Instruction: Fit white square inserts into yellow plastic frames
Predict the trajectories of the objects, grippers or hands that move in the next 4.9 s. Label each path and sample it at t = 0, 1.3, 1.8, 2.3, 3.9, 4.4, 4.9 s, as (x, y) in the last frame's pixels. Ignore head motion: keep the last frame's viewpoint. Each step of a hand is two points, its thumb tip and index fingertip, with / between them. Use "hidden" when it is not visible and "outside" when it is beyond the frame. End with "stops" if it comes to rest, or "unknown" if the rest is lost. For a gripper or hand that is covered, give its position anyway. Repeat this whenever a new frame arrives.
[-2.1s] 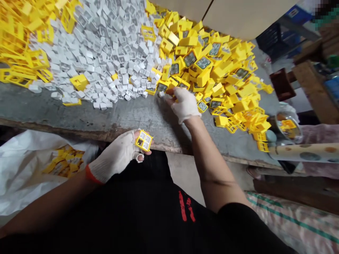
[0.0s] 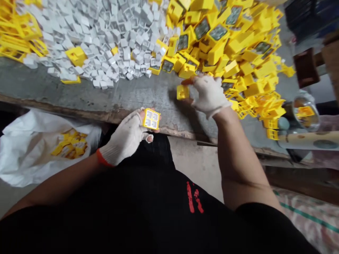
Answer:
yellow four-slot frame: (151, 119) (155, 142) (154, 146) (157, 148) hidden hidden hidden
yellow box housing: (183, 92) (165, 145) (164, 150) (167, 153) hidden hidden hidden
left hand: (145, 109)/(150, 112) (160, 136)/(162, 127) (163, 145)/(163, 132) (166, 150)/(168, 135) unknown
right hand: (175, 98)/(177, 88) (166, 156)/(159, 133) (162, 161)/(161, 142) (159, 161)/(156, 141) (112, 154)/(100, 145) (245, 101)/(237, 100) (235, 86)/(231, 87)

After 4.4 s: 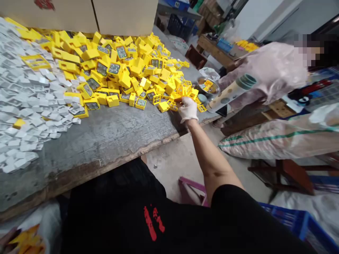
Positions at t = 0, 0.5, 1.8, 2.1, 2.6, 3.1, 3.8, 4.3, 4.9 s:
yellow four-slot frame: hidden hidden (98, 162) (95, 164) (88, 172) (74, 195) (60, 201) (66, 198) (63, 198)
white square insert: hidden hidden hidden hidden (103, 142) (76, 189) (64, 195) (68, 192) hidden
white square insert: hidden hidden (74, 159) (74, 159) (74, 159) (74, 159) (74, 159) (74, 159) (71, 191)
right hand: (174, 102)/(169, 103) (160, 96)/(159, 97) (121, 133)/(117, 120) (128, 128)/(125, 127) (101, 146)/(102, 143) (91, 159)/(87, 158) (86, 153)/(80, 148) (91, 154)/(79, 148) (67, 198)/(76, 189)

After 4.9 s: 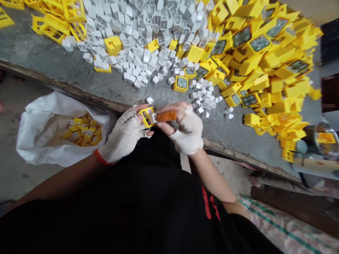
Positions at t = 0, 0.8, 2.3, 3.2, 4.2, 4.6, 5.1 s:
yellow four-slot frame: (148, 117) hidden hidden (161, 131) (156, 123) (154, 121) (164, 124)
yellow box housing: (181, 84) (181, 84) (181, 84) (181, 84) (179, 104) (178, 111) (176, 125)
white square insert: (150, 100) (150, 100) (156, 123) hidden hidden hidden hidden
white square insert: hidden hidden hidden (163, 123) (153, 118) (152, 116) hidden
right hand: (155, 120)/(152, 119) (150, 136)/(147, 137) (160, 115)/(162, 118) (168, 128)/(161, 127) unknown

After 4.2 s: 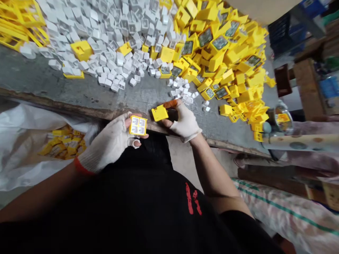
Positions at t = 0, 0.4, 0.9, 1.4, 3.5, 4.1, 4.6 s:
yellow four-slot frame: (138, 126) (137, 124) (146, 126) hidden hidden hidden hidden
yellow box housing: (159, 105) (160, 112) (156, 126) (147, 128) hidden hidden hidden
yellow four-slot frame: hidden hidden hidden hidden hidden (163, 119) (171, 129)
white square insert: hidden hidden hidden hidden hidden (183, 109) (178, 123)
left hand: (136, 117)/(137, 117) (134, 115)/(138, 117) (148, 120)/(152, 116) (156, 135)/(154, 121) (180, 127)/(172, 125) (169, 112)/(164, 114) (175, 125)/(173, 122)

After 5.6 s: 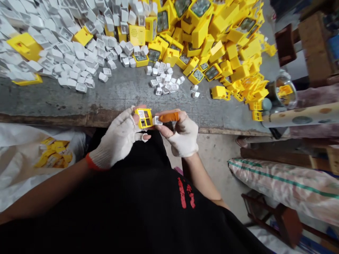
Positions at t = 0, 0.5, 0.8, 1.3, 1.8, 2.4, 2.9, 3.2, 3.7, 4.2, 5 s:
yellow four-slot frame: (144, 118) (149, 122) (140, 116) (153, 122) (145, 124) (140, 117) (149, 123) (154, 120) (158, 116) (152, 125) (158, 129)
yellow box housing: (218, 92) (218, 92) (218, 92) (218, 92) (218, 92) (218, 92) (218, 92) (218, 92) (219, 89) (209, 103) (170, 129)
white square insert: (141, 114) (147, 120) (136, 112) hidden hidden hidden hidden hidden hidden hidden hidden
white square insert: (158, 121) (155, 123) (145, 118) (156, 126) (149, 128) (144, 121) (150, 121) (155, 121) (161, 121) (155, 130) hidden
white square insert: hidden hidden hidden (157, 116) (148, 120) (142, 113) (149, 113) (154, 113) (162, 113) (156, 122) hidden
white square insert: hidden hidden hidden hidden hidden hidden (150, 128) (152, 125) (155, 120) (149, 127) hidden
left hand: (144, 112)/(144, 109) (152, 125)/(147, 115) (140, 111)/(139, 110) (152, 116)/(151, 114) (143, 116)/(145, 116) (138, 107)/(134, 111) (151, 119)/(150, 114) (157, 116)/(155, 112) (161, 110)/(154, 110) (147, 113)/(151, 117) (165, 124)/(162, 117)
right hand: (155, 124)/(156, 121) (153, 130)/(154, 130) (172, 101)/(168, 91) (158, 124)/(156, 118) (156, 124)/(150, 115) (163, 90)/(165, 87) (153, 132)/(146, 126) (146, 136)/(143, 129) (216, 95)/(213, 83) (204, 102)/(207, 97) (166, 143)/(162, 115)

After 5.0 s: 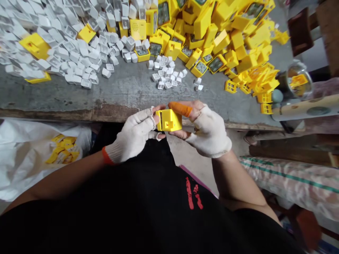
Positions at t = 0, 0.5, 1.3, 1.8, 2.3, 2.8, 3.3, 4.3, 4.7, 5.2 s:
yellow box housing: (171, 120) (160, 118) hidden hidden hidden hidden hidden hidden hidden hidden
yellow four-slot frame: (230, 87) (230, 87) (230, 87) (230, 87) (174, 103) (152, 105) (166, 115) (158, 111) (161, 113) (160, 120)
white square insert: (199, 87) (199, 87) (199, 87) (199, 87) (199, 87) (195, 88) (170, 111) (162, 108) (163, 108) hidden
white square insert: (198, 81) (198, 81) (198, 81) (198, 81) (198, 81) (198, 81) (198, 81) (184, 99) (174, 111) hidden
left hand: (166, 115)/(164, 109) (163, 126)/(159, 110) unknown
right hand: (168, 134)/(164, 107) (158, 131)/(158, 106) unknown

